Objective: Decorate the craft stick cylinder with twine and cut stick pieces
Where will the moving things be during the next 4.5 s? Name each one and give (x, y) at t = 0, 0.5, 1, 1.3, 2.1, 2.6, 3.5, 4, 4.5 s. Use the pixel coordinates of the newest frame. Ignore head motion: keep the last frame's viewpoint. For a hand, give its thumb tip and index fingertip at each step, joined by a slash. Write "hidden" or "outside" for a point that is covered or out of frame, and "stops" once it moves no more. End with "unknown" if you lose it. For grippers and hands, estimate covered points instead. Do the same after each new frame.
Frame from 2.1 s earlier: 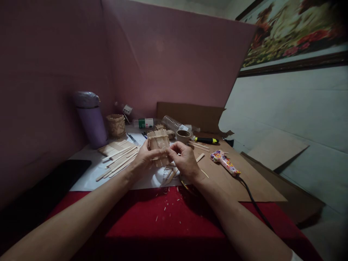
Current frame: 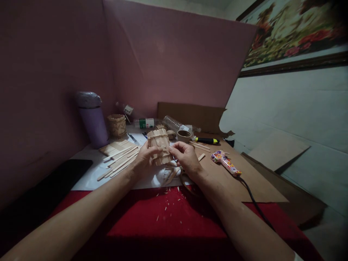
gold-handled scissors: (185, 180) (185, 180) (185, 180) (185, 180) (185, 180) (185, 180) (185, 180) (187, 164) (180, 168)
small cut stick piece: (167, 149) (166, 148) (165, 149) (165, 150) (165, 150) (170, 145) (164, 143) (161, 143) (161, 141)
left hand: (164, 149)/(162, 137) (166, 148)/(161, 138) (166, 148)/(159, 138) (166, 148)/(160, 138) (166, 149)/(162, 138) (159, 143)/(158, 138) (165, 141)/(165, 146) (162, 142)/(159, 145) (162, 141)/(160, 144)
right hand: (168, 147)/(172, 153) (167, 148)/(171, 153) (165, 149)/(170, 152) (165, 150)/(170, 153) (165, 150)/(170, 154) (170, 147)/(173, 151) (180, 147)/(180, 152) (188, 172)/(190, 165) (174, 175)/(179, 179)

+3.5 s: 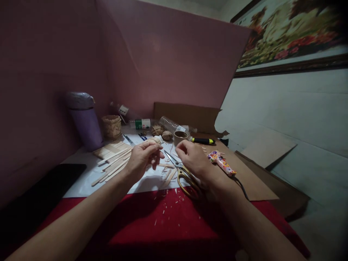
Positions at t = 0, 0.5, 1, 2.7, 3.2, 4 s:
gold-handled scissors: (183, 173) (185, 167) (180, 175) (173, 170) stops
right hand: (177, 149)/(178, 154) (186, 174)/(187, 167) (173, 180)/(177, 182) (172, 173)/(167, 175) (168, 175)/(166, 174) (161, 177)/(166, 173)

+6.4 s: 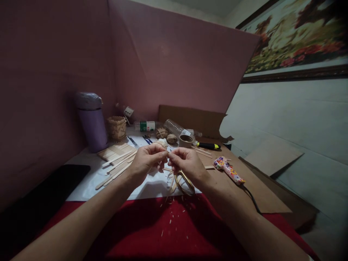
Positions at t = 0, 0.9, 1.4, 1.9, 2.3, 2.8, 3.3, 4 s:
gold-handled scissors: (182, 178) (182, 175) (192, 169) (191, 179) (189, 178) (188, 178) (186, 179) (186, 182)
right hand: (170, 150)/(171, 158) (182, 175)/(184, 166) (184, 174)/(186, 167) (186, 183)/(187, 189) (183, 181)/(185, 187) (185, 180)/(182, 185) (184, 184)/(178, 183) (174, 190)/(175, 184)

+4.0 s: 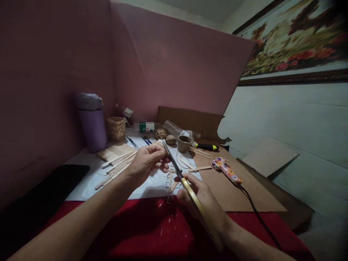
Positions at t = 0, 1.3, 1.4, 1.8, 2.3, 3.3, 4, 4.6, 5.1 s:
gold-handled scissors: (184, 181) (193, 178) (193, 179) (190, 181) (190, 181) (191, 181) (191, 181) stops
right hand: (173, 188)/(174, 183) (184, 186)/(182, 180) (183, 189)/(183, 182) (184, 190)/(183, 185) (182, 189)/(181, 183) (183, 190)/(181, 184) (182, 186)/(179, 183) (191, 184)/(178, 185) (185, 191)/(181, 191)

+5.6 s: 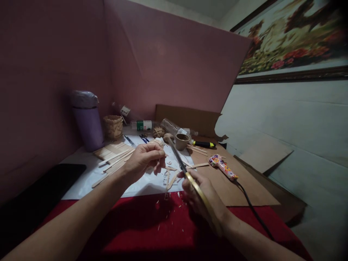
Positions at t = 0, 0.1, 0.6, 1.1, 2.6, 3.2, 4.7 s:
gold-handled scissors: (188, 175) (192, 166) (179, 164) (183, 168) stops
small cut stick piece: (165, 154) (166, 153) (163, 149) (166, 151) (171, 145) (164, 149) (163, 149)
left hand: (167, 153)/(163, 159) (168, 152)/(164, 158) (167, 148)/(165, 153) (169, 150)/(165, 158) (159, 147)/(164, 137) (164, 148)/(162, 137) (164, 145)/(159, 139)
right hand: (182, 175)/(180, 179) (182, 164)/(183, 174) (180, 166)/(182, 166) (167, 152)/(169, 156) (171, 144)/(171, 149) (166, 147)/(168, 154) (166, 149)/(166, 153)

